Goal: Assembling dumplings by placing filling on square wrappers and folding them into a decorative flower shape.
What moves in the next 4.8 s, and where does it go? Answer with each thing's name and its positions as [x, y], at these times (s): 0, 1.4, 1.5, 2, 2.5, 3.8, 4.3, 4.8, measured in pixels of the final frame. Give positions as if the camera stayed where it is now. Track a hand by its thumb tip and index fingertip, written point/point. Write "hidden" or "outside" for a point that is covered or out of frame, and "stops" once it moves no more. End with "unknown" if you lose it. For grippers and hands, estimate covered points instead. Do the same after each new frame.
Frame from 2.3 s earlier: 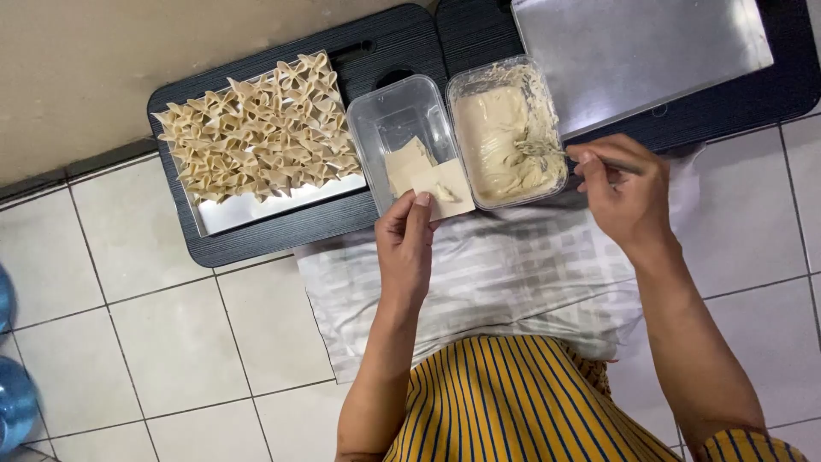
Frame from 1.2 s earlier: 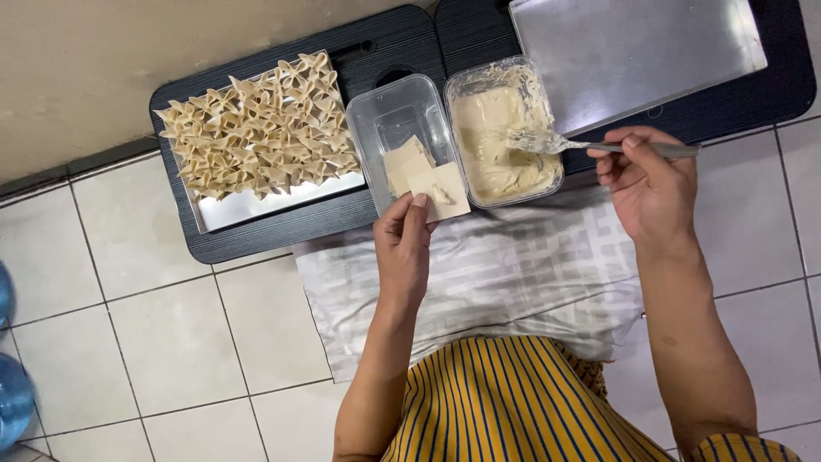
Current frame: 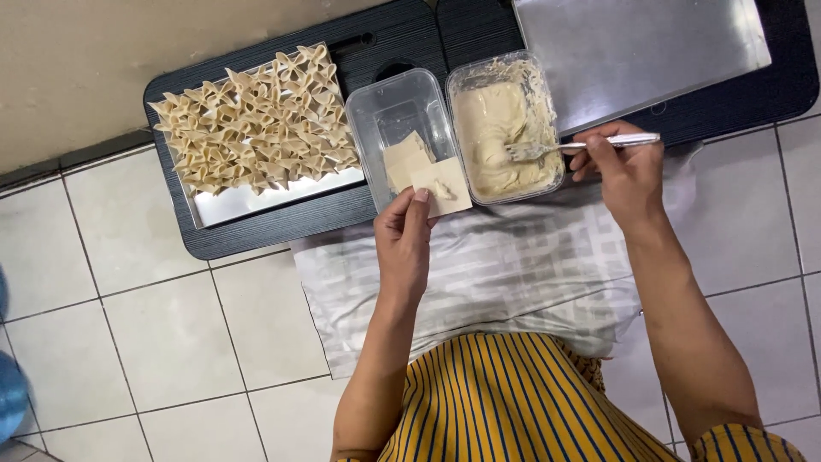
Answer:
metal fork: [580, 146] [665, 78] [681, 66] [587, 130] [619, 116] [558, 195] [547, 228] [564, 219]
square dumpling wrapper with filling: [441, 187] [437, 191] [438, 191] [437, 186] [440, 185] [429, 171] [424, 165] [416, 164]
left hand: [418, 199]/[435, 191] [418, 197]/[433, 218] [419, 197]/[428, 225] [420, 194]/[431, 219] [423, 193]/[435, 216] [422, 194]/[430, 177] [418, 191]/[437, 185] [411, 199]/[438, 185]
right hand: [592, 139]/[580, 141] [729, 55]/[715, 57] [761, 40]/[742, 49] [608, 120]/[604, 117] [659, 106]/[648, 101] [579, 233]/[571, 212] [584, 254]/[556, 245] [589, 245]/[574, 231]

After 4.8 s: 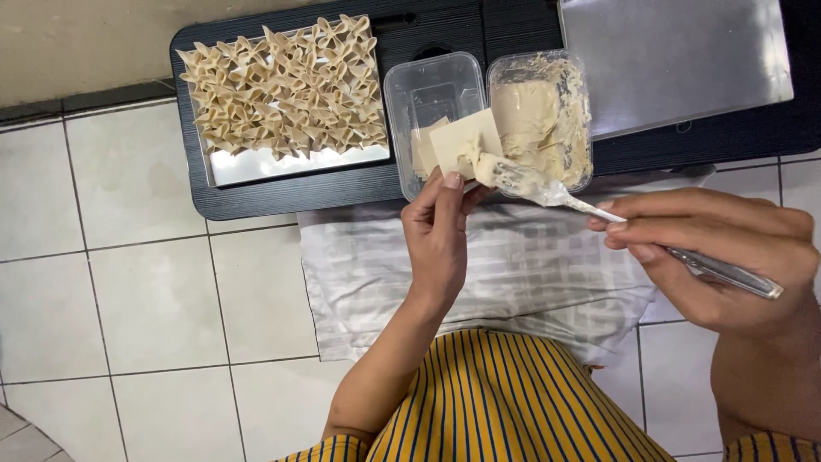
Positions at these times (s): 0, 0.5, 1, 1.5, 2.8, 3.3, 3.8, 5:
metal fork: [611, 218] [612, 213] [609, 210] [601, 202] [597, 177] [641, 160] [588, 163] [662, 160]
square dumpling wrapper with filling: [466, 145] [469, 155] [470, 153] [474, 150] [483, 150] [480, 150] [488, 149] [476, 159]
left hand: [455, 180]/[484, 169] [443, 175]/[470, 162] [448, 171]/[472, 206] [453, 171]/[483, 186] [463, 168]/[488, 180] [458, 165]/[476, 198] [470, 164]/[487, 198] [453, 181]/[475, 170]
right hand: [631, 247]/[622, 230] [651, 242]/[630, 224] [638, 238]/[629, 215] [618, 217]/[611, 202] [629, 201]/[618, 178] [715, 181]/[684, 161] [624, 182]/[609, 159] [748, 178]/[711, 156]

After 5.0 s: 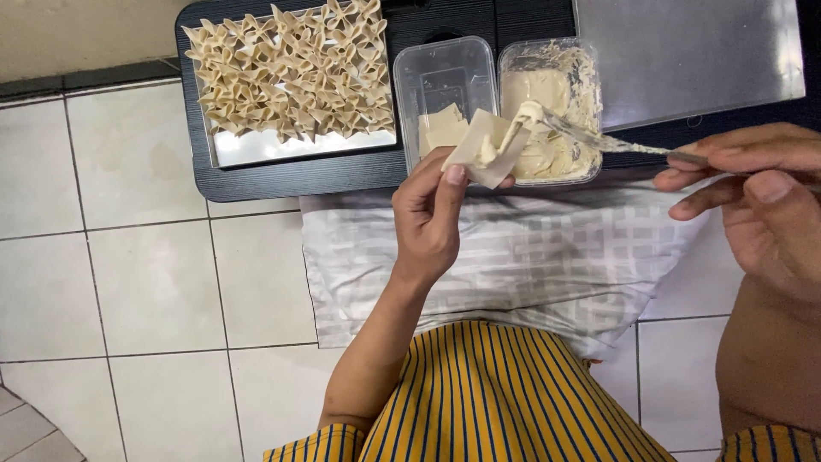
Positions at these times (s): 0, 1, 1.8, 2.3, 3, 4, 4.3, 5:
metal fork: [673, 155] [610, 181] [658, 194] [671, 179] [689, 174] [608, 183] [655, 187] [660, 180]
square dumpling wrapper with filling: [486, 148] [508, 137] [491, 139] [489, 142] [493, 136] [481, 130] [476, 138] [475, 139]
left hand: [462, 169]/[485, 160] [481, 164]/[494, 186] [455, 159]/[471, 191] [456, 166]/[484, 171] [467, 154]/[486, 173] [455, 156]/[477, 179] [442, 164]/[466, 185] [443, 153]/[470, 165]
right hand: [762, 175]/[724, 152] [658, 201]/[637, 179] [725, 202]/[684, 186] [754, 194]/[714, 176] [792, 202]/[741, 174] [659, 192]/[629, 174] [725, 197]/[682, 176] [744, 201]/[704, 174]

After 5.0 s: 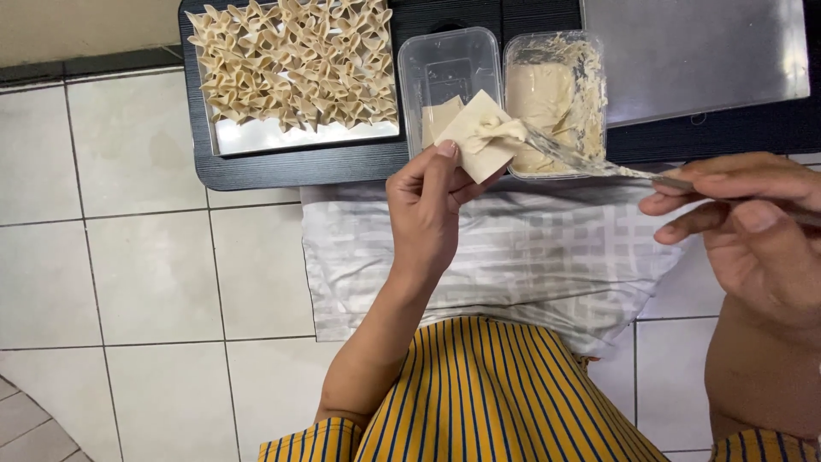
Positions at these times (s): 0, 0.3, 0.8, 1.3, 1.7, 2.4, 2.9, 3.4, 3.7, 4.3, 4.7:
metal fork: [667, 181] [660, 184] [666, 175] [670, 162] [664, 131] [610, 176] [622, 197] [624, 176] [613, 190] [664, 183] [673, 180]
square dumpling wrapper with filling: [481, 136] [485, 136] [492, 126] [489, 132] [492, 131] [489, 122] [454, 111] [448, 115] [478, 119] [457, 127] [446, 121]
left hand: [448, 150]/[475, 162] [451, 148]/[464, 179] [459, 134]/[472, 171] [460, 142]/[478, 169] [460, 138]/[474, 179] [448, 141]/[477, 144] [417, 129]/[449, 121] [421, 130]/[455, 122] [450, 143]/[465, 113] [431, 130]/[466, 94] [419, 129]/[459, 103]
right hand: [751, 204]/[712, 176] [740, 203]/[701, 177] [774, 186]/[719, 164] [803, 174]/[740, 147] [816, 148]/[753, 117] [688, 178]/[648, 159] [708, 200]/[668, 182] [714, 179]/[666, 160] [695, 190]/[651, 176] [767, 187]/[714, 171] [790, 189]/[737, 165]

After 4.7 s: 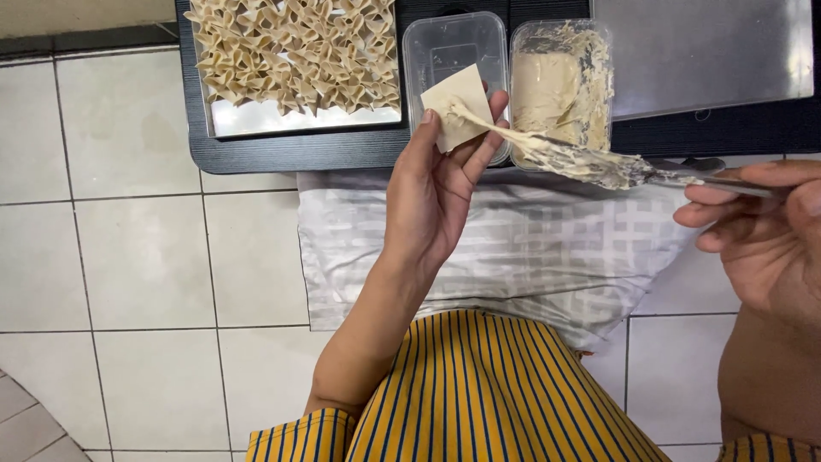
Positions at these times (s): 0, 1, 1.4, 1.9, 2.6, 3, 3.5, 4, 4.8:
metal fork: [686, 178] [702, 145] [706, 117] [737, 106] [764, 146] [710, 145] [626, 144] [639, 132] [639, 132]
square dumpling wrapper with filling: [457, 109] [456, 113] [499, 133] [518, 139] [507, 132] [502, 128] [507, 139] [537, 163] [562, 188]
left hand: [429, 115]/[471, 91] [427, 129]/[469, 98] [466, 146]/[515, 118] [487, 151]/[531, 127] [475, 143]/[523, 119] [463, 139]/[509, 123] [474, 143]/[517, 132] [503, 160]/[543, 135] [547, 165]/[580, 180]
right hand: [808, 192]/[753, 165] [805, 171]/[758, 149] outside/[769, 110] outside/[788, 101] [817, 191]/[813, 192] unknown

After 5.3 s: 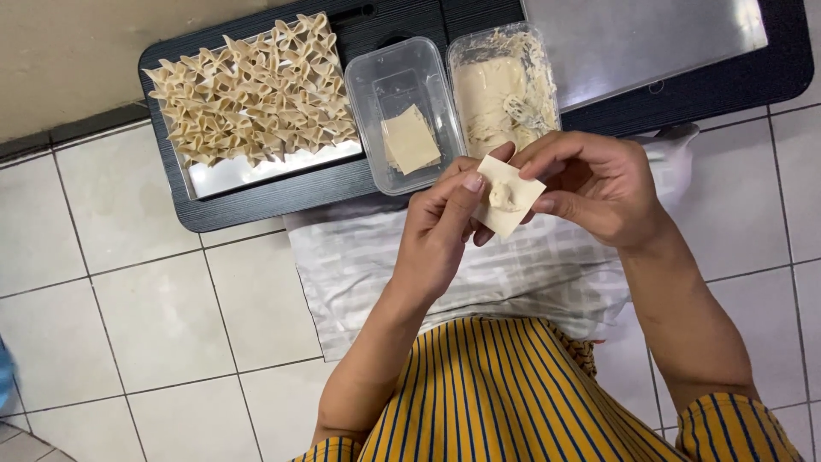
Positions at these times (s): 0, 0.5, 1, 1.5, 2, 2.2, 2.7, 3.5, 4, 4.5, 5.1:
square dumpling wrapper with filling: [505, 196] [501, 199] [494, 193] [495, 192] [495, 190] [494, 190] [490, 196] [486, 199] [487, 202] [484, 203] [482, 209]
left hand: [479, 175]/[514, 174] [475, 181]/[499, 149] [463, 227]/[459, 157] [463, 217]/[464, 165] [465, 213]/[459, 162] [466, 213]/[458, 164] [469, 218]/[457, 184] [473, 226]/[454, 202] [477, 220]/[458, 205] [472, 217]/[455, 206] [466, 220]/[452, 208]
right hand: [537, 197]/[532, 176] [532, 200]/[531, 179] [536, 193]/[535, 177] [527, 198]/[534, 176] [524, 195]/[534, 172] [520, 196]/[532, 174] [518, 203]/[527, 177] [521, 200]/[523, 179] [516, 203]/[519, 182] [509, 205]/[513, 181] [503, 220]/[510, 189]

